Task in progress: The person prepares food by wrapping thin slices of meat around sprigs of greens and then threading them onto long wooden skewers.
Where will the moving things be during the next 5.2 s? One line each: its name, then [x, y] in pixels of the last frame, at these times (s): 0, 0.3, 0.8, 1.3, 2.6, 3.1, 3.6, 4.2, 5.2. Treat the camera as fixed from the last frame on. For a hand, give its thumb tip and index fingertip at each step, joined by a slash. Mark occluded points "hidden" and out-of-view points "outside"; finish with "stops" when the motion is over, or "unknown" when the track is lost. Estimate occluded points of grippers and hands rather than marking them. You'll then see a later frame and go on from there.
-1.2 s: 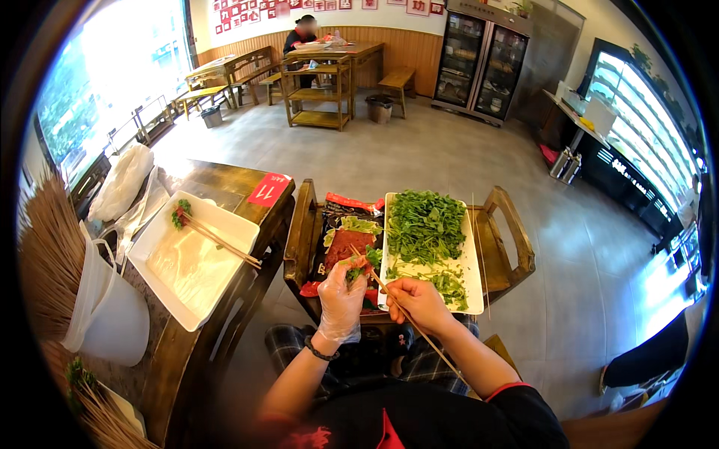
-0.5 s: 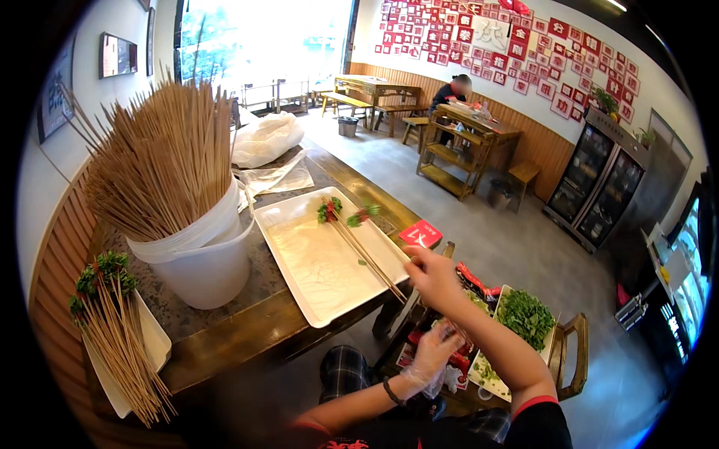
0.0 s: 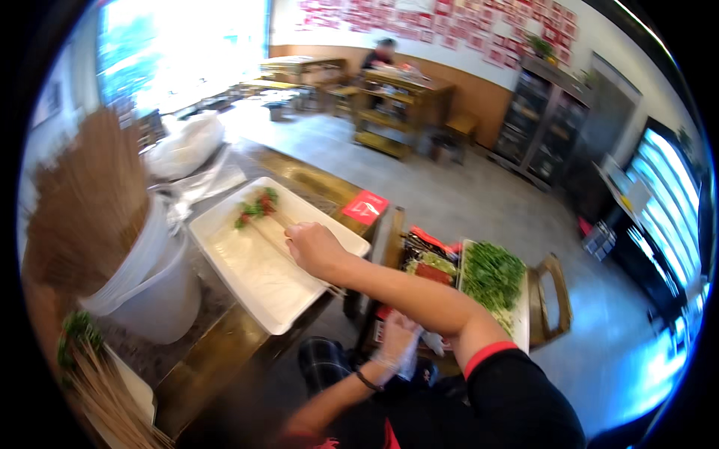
wooden skewer with meat-wrapped greens: [273, 245] [285, 256] stops
thin slice of red meat: hidden hidden hidden hidden [441, 284] [463, 301] [469, 313] [471, 301] hidden
small bunch of green sprigs: hidden hidden hidden hidden hidden [488, 298] [473, 304] [472, 302] [467, 317]
left hand: [423, 323]/[417, 307] [423, 303]/[420, 290] [423, 280]/[420, 273] [416, 288]/[415, 287] [439, 274]/[441, 275] [466, 289]/[465, 291] [479, 309]/[477, 305] [472, 302]/[473, 297] [472, 315]/[473, 310]
right hand: [295, 240]/[296, 241] [490, 263]/[488, 264] [483, 294]/[495, 304] [479, 300]/[485, 298] [488, 295]/[489, 290] [495, 293]/[492, 289] [482, 308]/[480, 301] [485, 311]/[484, 307] [473, 310]/[470, 305]

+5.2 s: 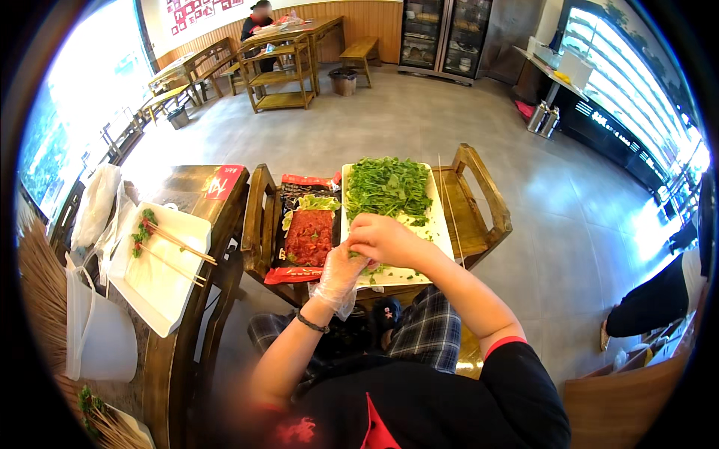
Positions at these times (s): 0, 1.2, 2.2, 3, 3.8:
thin slice of red meat: hidden [357, 259] hidden [355, 249] [350, 243]
small bunch of green sprigs: [359, 256] [355, 250] stops
left hand: [369, 251]/[370, 245] [353, 250]/[355, 242] [366, 252]/[362, 236] [357, 247]/[359, 238] [350, 247]/[353, 238]
right hand: [357, 249]/[353, 243] [404, 180]/[405, 177] [371, 249]/[367, 244] stops

